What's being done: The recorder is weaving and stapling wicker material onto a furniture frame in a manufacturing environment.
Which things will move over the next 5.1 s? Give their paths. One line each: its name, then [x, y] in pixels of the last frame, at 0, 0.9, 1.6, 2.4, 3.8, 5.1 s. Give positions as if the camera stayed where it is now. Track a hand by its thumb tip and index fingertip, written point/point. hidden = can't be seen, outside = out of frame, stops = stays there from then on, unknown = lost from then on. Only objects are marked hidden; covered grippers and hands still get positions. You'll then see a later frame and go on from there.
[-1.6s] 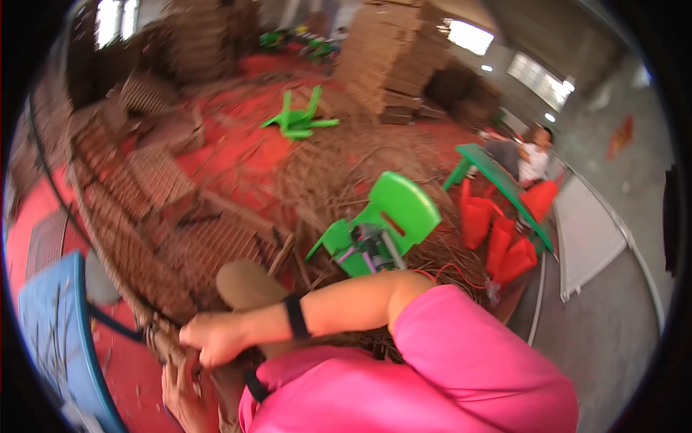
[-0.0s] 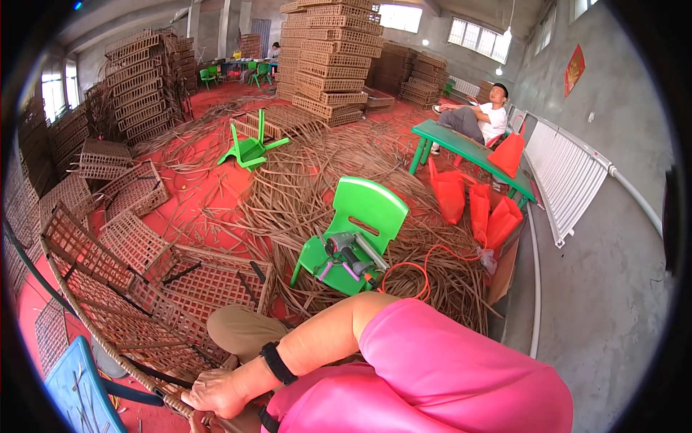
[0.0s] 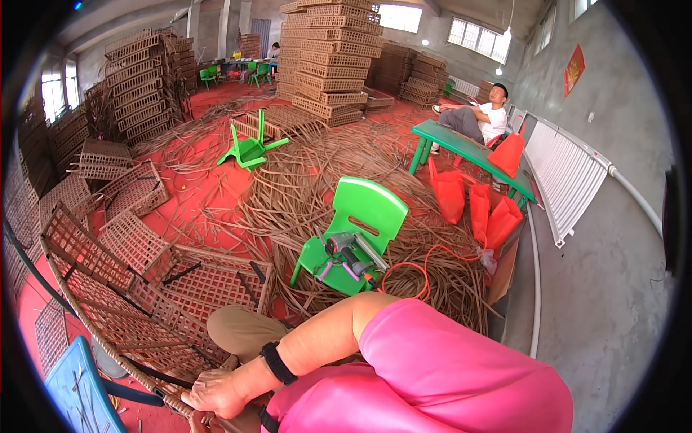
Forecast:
woven wicker furniture frame: [130, 314] [172, 384] [167, 385] [169, 382] [139, 316] [164, 314]
left hand: [208, 421]/[206, 412] [231, 428]/[214, 428] [236, 419]/[229, 414] [236, 419]/[230, 418] [220, 413]/[214, 407] [118, 327]/[110, 292]
right hand: [218, 411]/[199, 397] [207, 406]/[207, 405] [208, 411]/[212, 405] [207, 410]/[206, 408] [225, 405]/[220, 398] [124, 325]/[125, 320]

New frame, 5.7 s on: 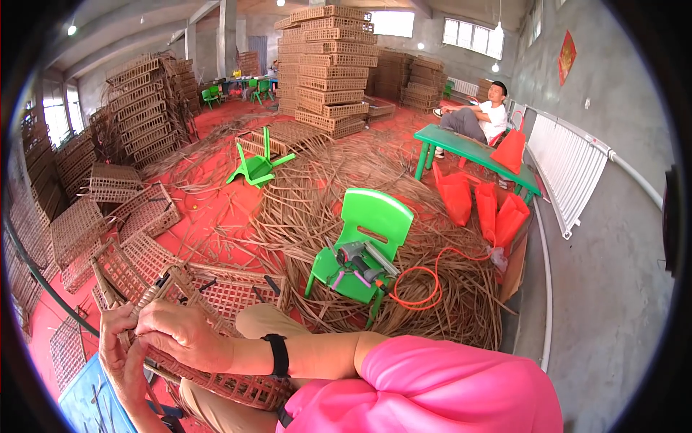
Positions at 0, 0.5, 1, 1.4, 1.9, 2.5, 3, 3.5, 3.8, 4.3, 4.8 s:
woven wicker furniture frame: [178, 325] [174, 326] [146, 339] [150, 365] [152, 365] [156, 378] [183, 422] [179, 428] [174, 419] stops
left hand: [143, 341]/[132, 323] [138, 347]/[130, 333] [161, 406]/[147, 398] outside outside outside outside/[205, 431] outside outside stops
right hand: [146, 339]/[146, 330] [132, 345]/[138, 338] [171, 417]/[175, 408] outside outside outside outside/[250, 432] outside outside outside/[243, 422] outside/[239, 428]

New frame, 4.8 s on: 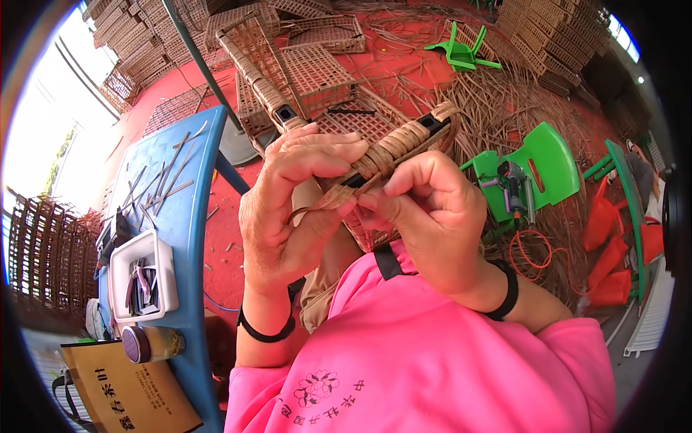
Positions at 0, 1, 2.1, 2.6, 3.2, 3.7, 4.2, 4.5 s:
woven wicker furniture frame: [324, 130] [333, 136] [336, 131] [327, 136] [319, 132] [314, 136] stops
flat brown wicker strip: [335, 200] [333, 196] [331, 163] [328, 169] [326, 168] [324, 166] [319, 169] [317, 170]
left hand: [355, 200]/[342, 164] [350, 202]/[339, 159] [350, 184]/[364, 129] [343, 190]/[360, 133] [340, 188]/[358, 130] [338, 192]/[355, 136] [334, 188]/[349, 135] [331, 188]/[346, 135]
right hand: [372, 198]/[390, 192] [397, 216]/[382, 196] [373, 200]/[386, 184] [369, 202]/[382, 193] [375, 199]/[381, 188] [385, 182]/[388, 177] [366, 186]/[377, 180] [359, 186]/[369, 182]

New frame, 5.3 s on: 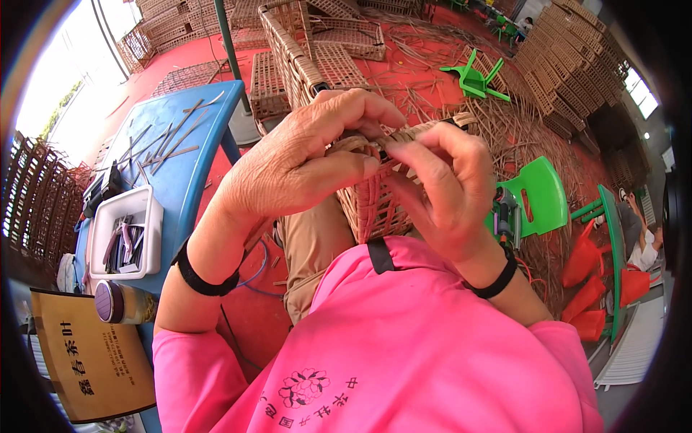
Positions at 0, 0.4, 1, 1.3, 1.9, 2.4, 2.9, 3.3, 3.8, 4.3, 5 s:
woven wicker furniture frame: [335, 108] [334, 102] [337, 101] [338, 104] [345, 128] [338, 104] [342, 87] [339, 89] [361, 93] [346, 118] [340, 123]
flat brown wicker strip: [351, 146] [349, 149] [353, 160] [357, 171] [356, 178] [369, 88] hidden hidden hidden hidden hidden
left hand: [368, 169]/[392, 123] [358, 170]/[384, 112] [368, 178]/[368, 119] [390, 172]/[375, 114] [390, 161]/[392, 135] [395, 92]/[388, 62] [438, 95]/[442, 77] [350, 161]/[358, 150] [353, 157]/[350, 138] [365, 184]/[343, 153] [342, 176]/[339, 165]
right hand: [400, 173]/[397, 150] [390, 165]/[398, 127] [387, 171]/[394, 149] [374, 148]/[389, 138] [450, 165]/[431, 167] [401, 192]/[379, 201] [388, 184]/[375, 190] [370, 178]/[363, 175] [468, 188]/[470, 189] [488, 222]/[491, 225] [496, 223]/[498, 225]

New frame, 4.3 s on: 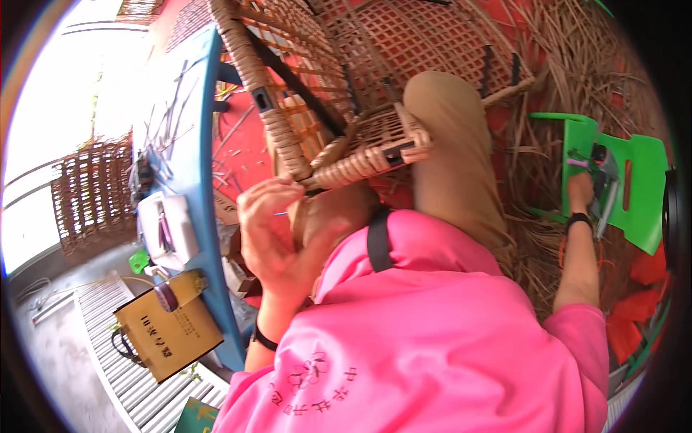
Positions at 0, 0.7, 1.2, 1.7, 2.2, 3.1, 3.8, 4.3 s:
woven wicker furniture frame: [308, 97] [304, 103] [323, 59] [307, 113] [318, 105] [316, 112] [297, 95] [297, 93]
gray pneumatic staple gun: [603, 179] [601, 180] [603, 171] [610, 183] [587, 354] [474, 350] [377, 362] [428, 286]
left hand: [347, 218]/[294, 194] [316, 202]/[306, 192] [268, 177]/[269, 165] [293, 181]/[290, 171] [325, 146]/[321, 132] [348, 174]/[351, 161] [358, 174]/[346, 156] [357, 173]/[342, 158]
right hand: [578, 177]/[580, 180] [587, 182]/[588, 184] [591, 172]/[595, 184] [603, 181]/[604, 187] [574, 313]/[581, 297] [475, 302]/[483, 294] [458, 310]/[468, 278] [467, 287]/[463, 272]

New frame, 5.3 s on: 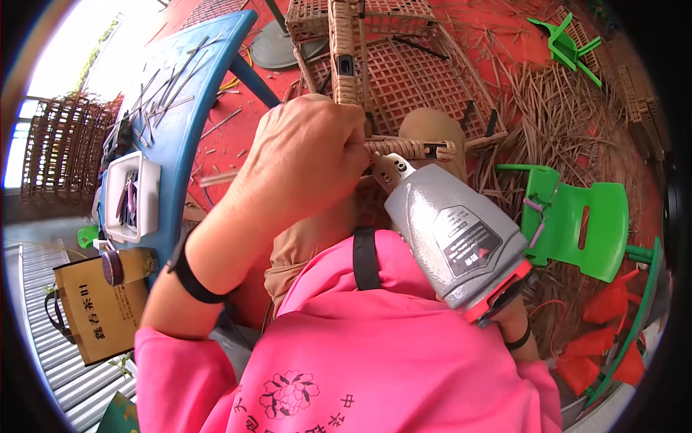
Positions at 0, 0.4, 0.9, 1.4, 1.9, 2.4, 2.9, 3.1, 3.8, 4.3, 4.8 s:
woven wicker furniture frame: [357, 87] [358, 88] [352, 85] [345, 82] [341, 82] [339, 86] [339, 78] [351, 91] [368, 84] [369, 86] [337, 74]
gray pneumatic staple gun: [454, 236] [458, 241] [456, 235] [452, 216] [459, 214] [440, 197] [427, 201] [547, 219] [559, 225] [556, 224] [535, 214]
flat brown wicker strip: [368, 157] [362, 155] [356, 153] [350, 151] [353, 152] [354, 153] [349, 149] [349, 150] [348, 156] [347, 162] [358, 63]
left hand: [347, 146]/[342, 141] [346, 149]/[332, 140] [337, 151]/[329, 146] [347, 143]/[345, 139] [349, 146]/[347, 141] [345, 144]/[343, 140] [338, 140]/[337, 135] [334, 141]/[333, 140] [330, 143]/[330, 143] [308, 187]/[318, 150] [259, 60]/[263, 38]
right hand: [441, 299]/[444, 260] [452, 302]/[450, 239] [447, 297]/[453, 270] [442, 282]/[444, 252] [438, 281]/[439, 259] [427, 267]/[426, 206] [424, 264]/[433, 242] [515, 272]/[524, 260] [553, 232]/[566, 228] [542, 157]/[542, 145] [347, 115]/[351, 125]

